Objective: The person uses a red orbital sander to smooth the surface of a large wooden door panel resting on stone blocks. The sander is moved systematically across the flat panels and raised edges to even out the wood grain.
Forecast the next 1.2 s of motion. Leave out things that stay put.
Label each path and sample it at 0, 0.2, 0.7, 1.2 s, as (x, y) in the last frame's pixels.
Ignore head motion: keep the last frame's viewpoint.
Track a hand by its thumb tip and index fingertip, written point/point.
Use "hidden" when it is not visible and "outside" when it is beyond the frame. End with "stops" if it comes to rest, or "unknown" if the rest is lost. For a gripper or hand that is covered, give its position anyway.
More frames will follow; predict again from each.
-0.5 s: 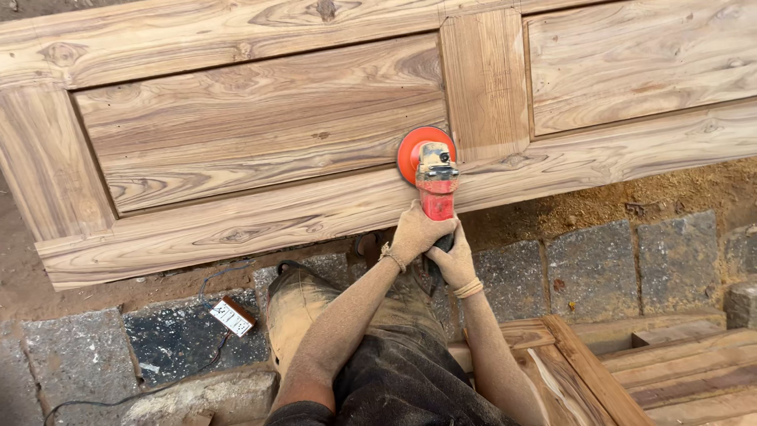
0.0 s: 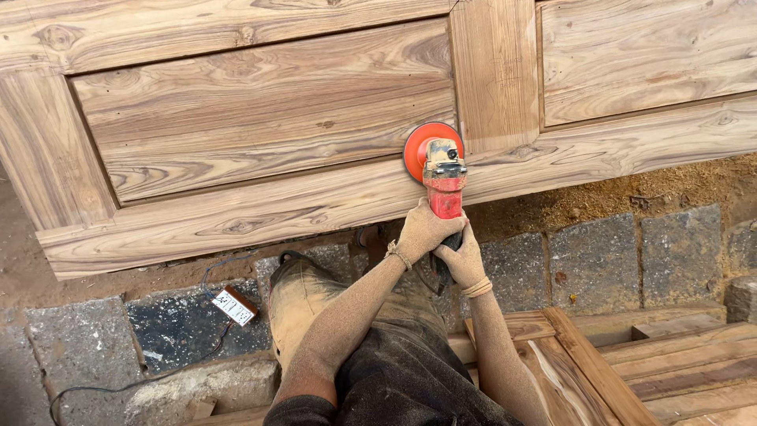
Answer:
red sander with orange disc: (444, 178) (416, 181) (342, 188) (172, 210)
left hand: (464, 222)/(436, 207) (440, 223)/(410, 212) (373, 228)/(346, 221) (217, 231)/(212, 224)
right hand: (432, 247)/(453, 208) (411, 249)/(429, 208) (346, 259)/(359, 213) (211, 272)/(215, 215)

